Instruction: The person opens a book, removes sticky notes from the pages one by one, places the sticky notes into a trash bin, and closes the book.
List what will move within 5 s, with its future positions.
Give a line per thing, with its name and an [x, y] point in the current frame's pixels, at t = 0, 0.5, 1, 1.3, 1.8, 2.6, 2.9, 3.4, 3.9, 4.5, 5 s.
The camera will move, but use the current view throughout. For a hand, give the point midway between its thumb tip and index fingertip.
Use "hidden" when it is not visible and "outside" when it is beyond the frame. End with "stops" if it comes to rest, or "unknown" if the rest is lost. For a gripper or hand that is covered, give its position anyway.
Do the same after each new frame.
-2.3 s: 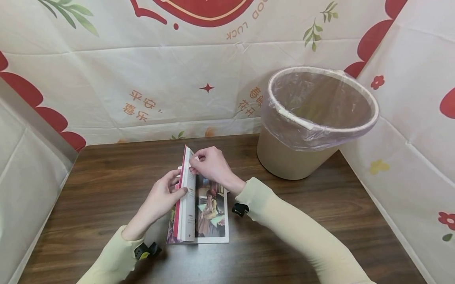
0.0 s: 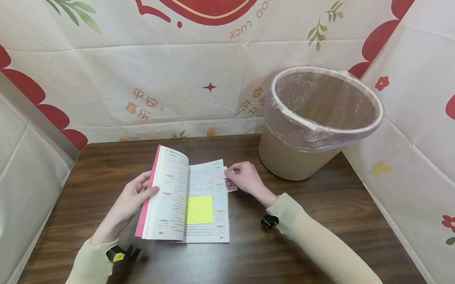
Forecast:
left hand: [168, 181] [160, 182] stops
right hand: [233, 173] [238, 175] [239, 175] [239, 175] [236, 179] [217, 208] [212, 214] [209, 217] [209, 217] [211, 213] [211, 208]

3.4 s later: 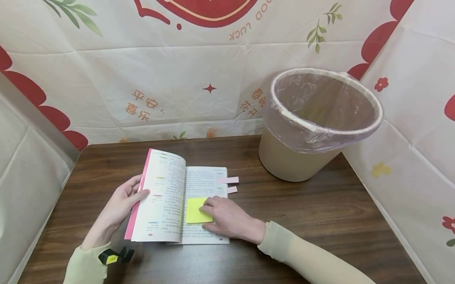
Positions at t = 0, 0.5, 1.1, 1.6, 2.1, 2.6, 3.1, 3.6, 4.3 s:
yellow square sticky note: [199, 211] [198, 210] [198, 206] [198, 205] [199, 202] [202, 199] [204, 198] [205, 196] [209, 194]
right hand: [209, 218] [209, 218] [211, 214] [211, 209] [214, 203] [217, 199] [219, 198] [221, 197] [225, 196]

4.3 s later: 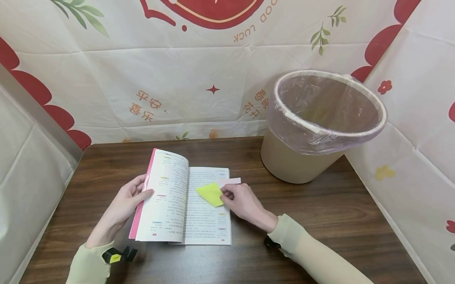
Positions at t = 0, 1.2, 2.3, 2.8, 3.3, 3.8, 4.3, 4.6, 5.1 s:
yellow square sticky note: [211, 194] [223, 189] [231, 177] [239, 167] [245, 154] [265, 131] [298, 106] [315, 98] [331, 99]
right hand: [227, 196] [240, 193] [250, 181] [261, 171] [270, 158] [290, 137] [323, 111] [340, 103] [355, 103]

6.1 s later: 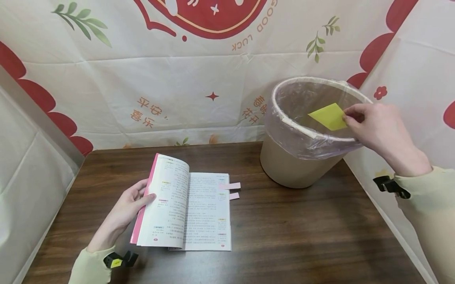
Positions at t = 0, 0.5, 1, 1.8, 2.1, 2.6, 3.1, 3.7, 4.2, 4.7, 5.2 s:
right hand: [351, 117] [347, 116] [321, 120] [268, 157] [260, 166] [254, 174] [247, 180] [242, 183] [241, 183] stops

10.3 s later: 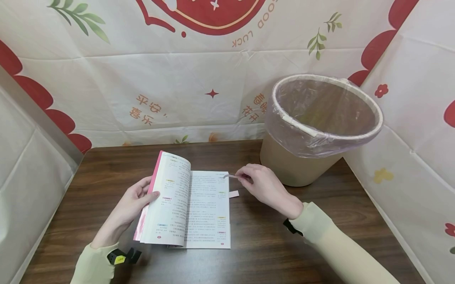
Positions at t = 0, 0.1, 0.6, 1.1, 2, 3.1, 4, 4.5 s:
pink sticky tab: [231, 176] [231, 175] [237, 165] [242, 156] [269, 132] [322, 100] [320, 113] [324, 114]
right hand: [245, 178] [246, 177] [253, 168] [259, 160] [289, 134] [340, 105] [337, 116] [339, 118]

